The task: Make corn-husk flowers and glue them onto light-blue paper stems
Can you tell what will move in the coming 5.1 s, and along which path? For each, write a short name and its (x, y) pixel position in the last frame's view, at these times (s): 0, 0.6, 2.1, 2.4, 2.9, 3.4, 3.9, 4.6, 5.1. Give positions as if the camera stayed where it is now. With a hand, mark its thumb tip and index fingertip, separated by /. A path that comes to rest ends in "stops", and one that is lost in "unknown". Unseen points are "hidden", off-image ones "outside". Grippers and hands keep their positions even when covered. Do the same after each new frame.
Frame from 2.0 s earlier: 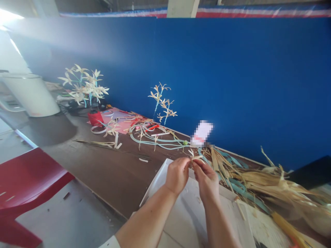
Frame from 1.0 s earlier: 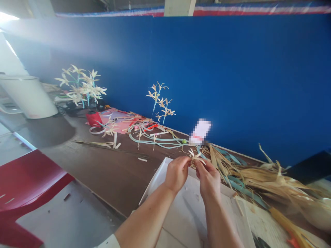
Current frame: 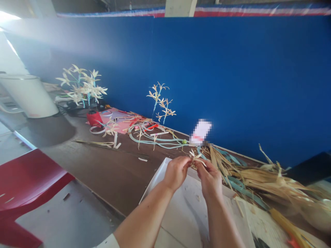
small corn-husk flower: (195, 158) (193, 157) (194, 159) (185, 163) (185, 161) (186, 161) (185, 160) (185, 161) (187, 160)
left hand: (189, 163)/(194, 162) (188, 162)/(192, 164) (183, 152)/(184, 152) (185, 154)/(187, 160) (187, 158)/(185, 160) (186, 157)/(185, 159) (185, 156)/(184, 158) (185, 156)/(184, 159) (180, 148)/(183, 150)
right hand: (197, 161)/(195, 160) (195, 161)/(193, 159) (193, 162)/(194, 162) (185, 167)/(185, 167) (183, 167)/(183, 166) (183, 166)/(184, 165) (183, 165)/(184, 165) (183, 165)/(184, 166) (185, 163)/(187, 163)

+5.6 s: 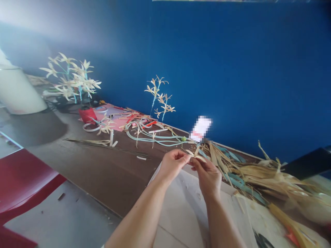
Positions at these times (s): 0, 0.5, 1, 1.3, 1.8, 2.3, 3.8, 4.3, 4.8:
left hand: (191, 155)/(188, 160) (192, 158)/(189, 161) (193, 158)/(190, 162) (193, 157)/(190, 162) (191, 155)/(188, 159) (192, 159)/(191, 155) (193, 160)/(196, 158) (195, 161)/(199, 164) (194, 161)/(198, 164)

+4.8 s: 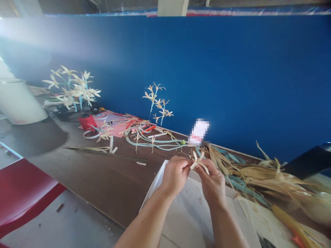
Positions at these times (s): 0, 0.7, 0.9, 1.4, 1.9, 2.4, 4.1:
small corn-husk flower: (198, 161) (194, 157) (195, 159) (196, 158) (189, 154) (190, 158) (192, 158)
left hand: (192, 165)/(197, 167) (190, 162)/(195, 162) (188, 163)/(194, 162) (192, 163)/(194, 157) (185, 159)/(189, 157) stops
right hand: (196, 165)/(195, 164) (194, 165)/(193, 160) (195, 166)/(193, 162) (197, 164)/(194, 163) (190, 168)/(188, 158) (193, 173)/(192, 160) (194, 168)/(193, 161)

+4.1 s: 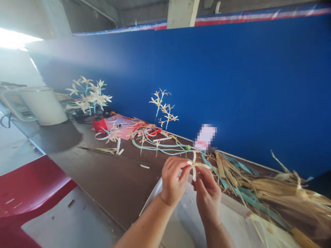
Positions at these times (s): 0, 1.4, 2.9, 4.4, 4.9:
small corn-husk flower: (194, 164) (194, 165) (185, 159) (176, 156) (175, 155)
left hand: (188, 166)/(191, 165) (191, 166)/(192, 167) (187, 163)/(185, 164) (180, 160)/(177, 162) (181, 158)/(175, 159)
right hand: (197, 175)/(195, 168) (200, 172)/(198, 166) (211, 169)/(211, 169) (223, 173)/(223, 175) (218, 171)/(215, 170)

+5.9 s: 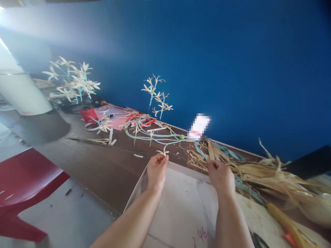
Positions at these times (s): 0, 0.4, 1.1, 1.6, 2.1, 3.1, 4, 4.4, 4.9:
small corn-husk flower: (163, 152) (163, 153) (165, 153) (167, 153) (167, 154) (169, 154) (169, 154) (172, 154) (190, 147)
thin corn-husk strip: hidden hidden hidden hidden hidden hidden (202, 154) (210, 153) (215, 152)
left hand: (168, 155)/(164, 158) (169, 155)/(165, 158) (170, 156)/(167, 159) (171, 157)/(168, 159) (172, 157)/(169, 160) (172, 158)/(170, 160) (173, 158)/(170, 160) (177, 157)/(174, 158) (197, 152)/(191, 153)
right hand: (208, 163)/(206, 166) (215, 161)/(214, 161) (202, 162)/(198, 158) (206, 163)/(203, 158) (206, 160)/(203, 158) (200, 167)/(199, 169) (201, 155)/(201, 158) (210, 155)/(212, 152) (218, 156)/(218, 154)

